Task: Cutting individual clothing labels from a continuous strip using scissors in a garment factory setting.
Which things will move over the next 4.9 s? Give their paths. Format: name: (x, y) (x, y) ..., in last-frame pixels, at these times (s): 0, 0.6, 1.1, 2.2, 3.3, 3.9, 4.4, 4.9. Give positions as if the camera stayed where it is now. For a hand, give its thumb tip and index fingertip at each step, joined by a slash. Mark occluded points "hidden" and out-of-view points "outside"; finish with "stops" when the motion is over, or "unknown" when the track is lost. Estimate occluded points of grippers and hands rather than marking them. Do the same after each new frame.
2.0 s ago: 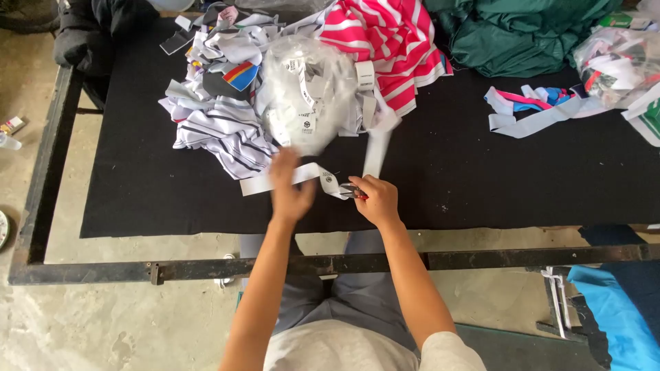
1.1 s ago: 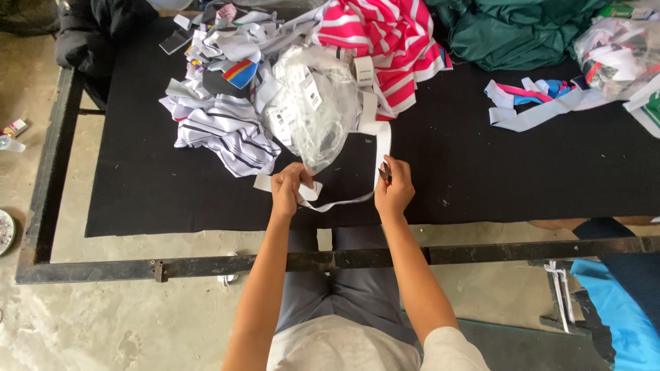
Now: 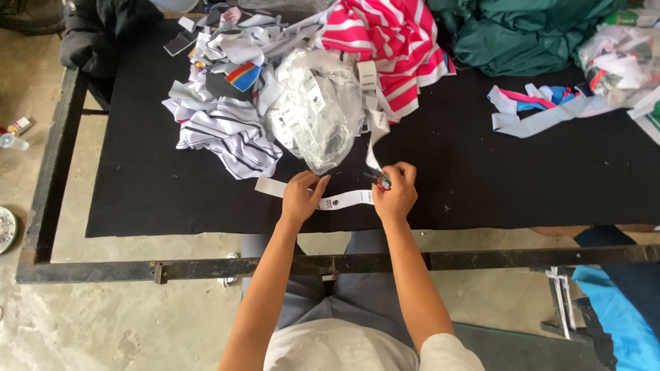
small thread snip scissors: (379, 179) (368, 181) (383, 176) (372, 181) (353, 198) (367, 187) (371, 182) (374, 178)
long white printed label strip: (361, 197) (357, 204) (364, 194) (353, 179) (349, 174) (347, 188) (351, 181) (348, 176)
left hand: (326, 177)/(321, 190) (332, 179)/(323, 191) (330, 177)/(322, 190) (333, 178)/(331, 183) (336, 185)/(345, 177) (333, 179)/(335, 179) (344, 187)/(347, 191) (344, 191)/(348, 196)
right hand: (378, 177)/(384, 175) (357, 182)/(376, 177) (381, 178)/(390, 176) (367, 174)/(375, 168) (354, 190)/(352, 190) (363, 178)/(356, 168) (362, 177)/(351, 170) (357, 178)/(349, 165)

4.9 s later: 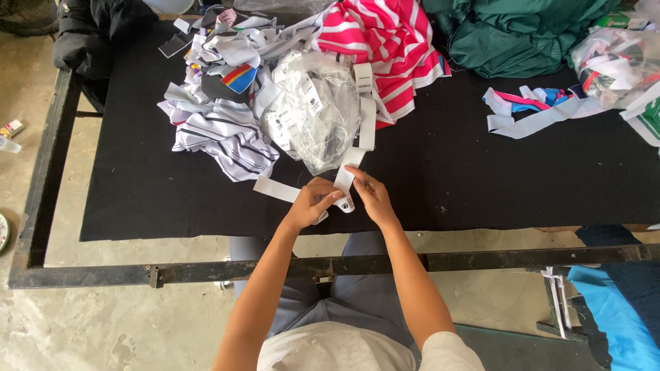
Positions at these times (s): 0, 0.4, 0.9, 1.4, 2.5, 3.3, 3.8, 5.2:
small thread snip scissors: (371, 178) (373, 175) (379, 173) (407, 175) (389, 177) (350, 202) (433, 182) (354, 201)
long white printed label strip: (345, 177) (351, 177) (353, 177) (362, 178) (357, 180) (355, 179) (376, 180) (347, 178)
left hand: (342, 192)/(346, 197) (340, 192)/(340, 201) (339, 188)/(340, 196) (341, 193)/(338, 198) (332, 198)/(329, 183) (345, 202)/(339, 194) (332, 192)/(326, 191) (326, 182)/(328, 183)
right hand: (354, 179)/(346, 165) (364, 175)/(353, 167) (367, 174)/(353, 167) (397, 165)/(383, 154) (382, 167)/(384, 157) (341, 194)/(335, 185) (415, 172)/(421, 163) (339, 194)/(342, 196)

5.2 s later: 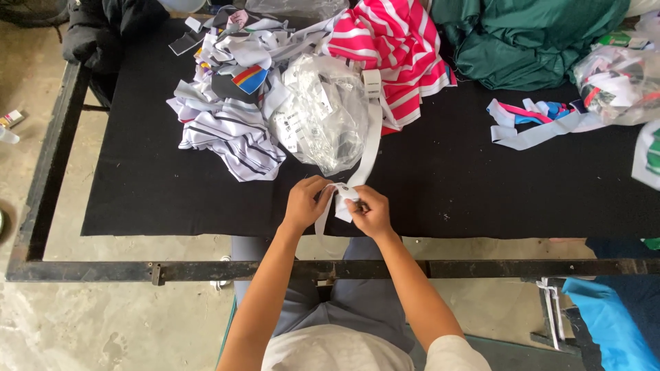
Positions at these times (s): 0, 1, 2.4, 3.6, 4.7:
small thread snip scissors: (360, 206) (392, 193) (367, 202) (340, 224) (341, 224)
long white printed label strip: (354, 183) (357, 184) (396, 193) (388, 190) (392, 189)
left hand: (332, 187)/(335, 187) (250, 181)/(249, 177) (348, 194)/(345, 173) (324, 180)/(328, 181) (333, 191)/(331, 185)
right hand: (345, 199)/(348, 201) (371, 185)/(383, 181) (344, 204)/(346, 198) (332, 213)/(323, 195) (330, 219)/(334, 186)

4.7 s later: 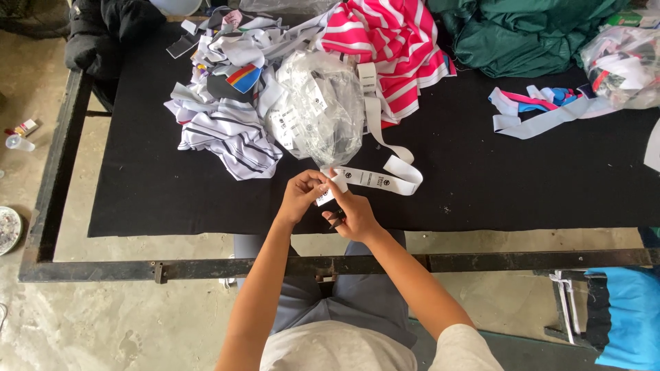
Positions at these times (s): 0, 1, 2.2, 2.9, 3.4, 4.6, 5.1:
small thread snip scissors: (336, 218) (396, 187) (400, 181) (383, 188) (354, 203) (397, 186) (375, 191)
long white printed label strip: (387, 182) (365, 184) (375, 174) (361, 172) (359, 169) (372, 168) (363, 167)
left hand: (327, 186)/(326, 180) (295, 166)/(291, 166) (326, 180)/(322, 190) (313, 171)/(314, 187) (315, 170)/(315, 183) (328, 186)/(330, 190) (328, 192)/(330, 186)
right hand: (326, 214)/(328, 181) (391, 177)/(401, 161) (393, 169)/(419, 153) (378, 175)/(389, 161) (342, 197)/(342, 177) (390, 175)/(400, 155) (359, 183)/(358, 175)

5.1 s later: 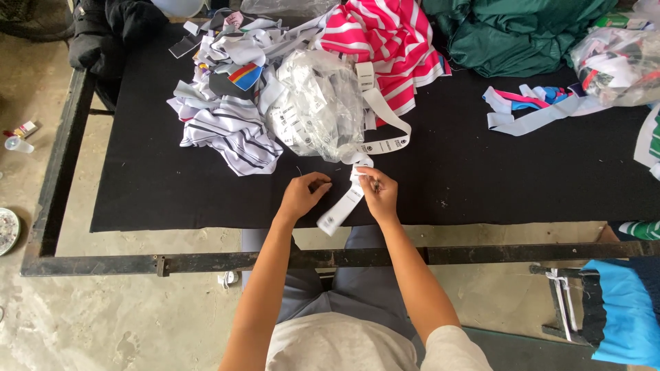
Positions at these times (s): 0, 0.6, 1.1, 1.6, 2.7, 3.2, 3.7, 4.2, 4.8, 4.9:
small thread snip scissors: (373, 184) (369, 180) (367, 178) (347, 174) (346, 184) stops
long white printed label strip: (362, 162) (361, 157) (362, 155) (374, 147) stops
left hand: (328, 186)/(329, 180) (329, 177)/(338, 183) (331, 188)/(333, 175) (323, 173)/(317, 158) (338, 192)/(339, 172) stops
right hand: (358, 177)/(357, 169) (352, 185)/(346, 164) (350, 183)/(353, 164) (348, 182)/(347, 174) (347, 184)/(351, 184) stops

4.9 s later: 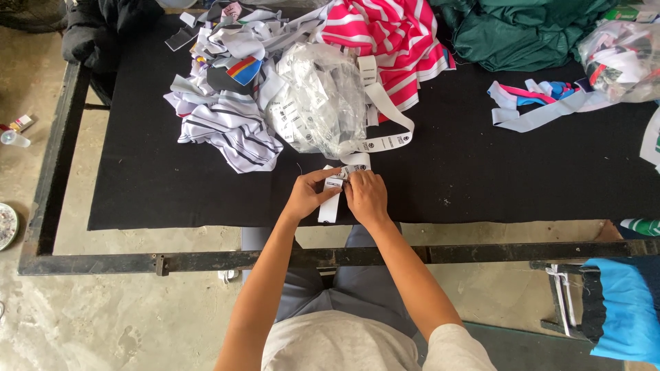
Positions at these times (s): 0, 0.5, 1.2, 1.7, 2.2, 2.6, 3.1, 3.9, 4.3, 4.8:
small thread snip scissors: (345, 181) (345, 182) (345, 183) (345, 183) (352, 189) (349, 193) (344, 203) (384, 125) (355, 98) (315, 84)
long white printed label strip: (373, 144) (373, 144) (374, 144) (375, 144) (375, 145) (374, 146) (370, 147) (352, 149) (336, 140) (336, 140)
clear plastic bag of labels: (318, 99) (318, 99) (318, 99) (318, 99) (318, 99) (318, 99) (318, 99) (318, 99) (310, 89) (297, 92)
cut white label piece: (330, 197) (330, 197) (330, 198) (331, 198) (329, 197) (331, 204) (323, 197) (355, 97) hidden hidden
left hand: (339, 192)/(340, 170) (338, 191)/(341, 170) (339, 191)/(341, 171) (341, 193)/(342, 172) (339, 191)/(340, 172) (345, 196)/(347, 178) (326, 174)/(322, 169) (318, 160)/(313, 164) (343, 135)/(340, 135) (266, 130)/(268, 108)
right hand: (346, 185)/(351, 184) (346, 185)/(351, 183) (348, 186)/(352, 183) (347, 187)/(351, 185) (349, 180)/(353, 167) (346, 185)/(341, 180) (333, 196)/(333, 173) (369, 114)/(365, 130) (348, 101)/(351, 110) (311, 92)/(319, 101)

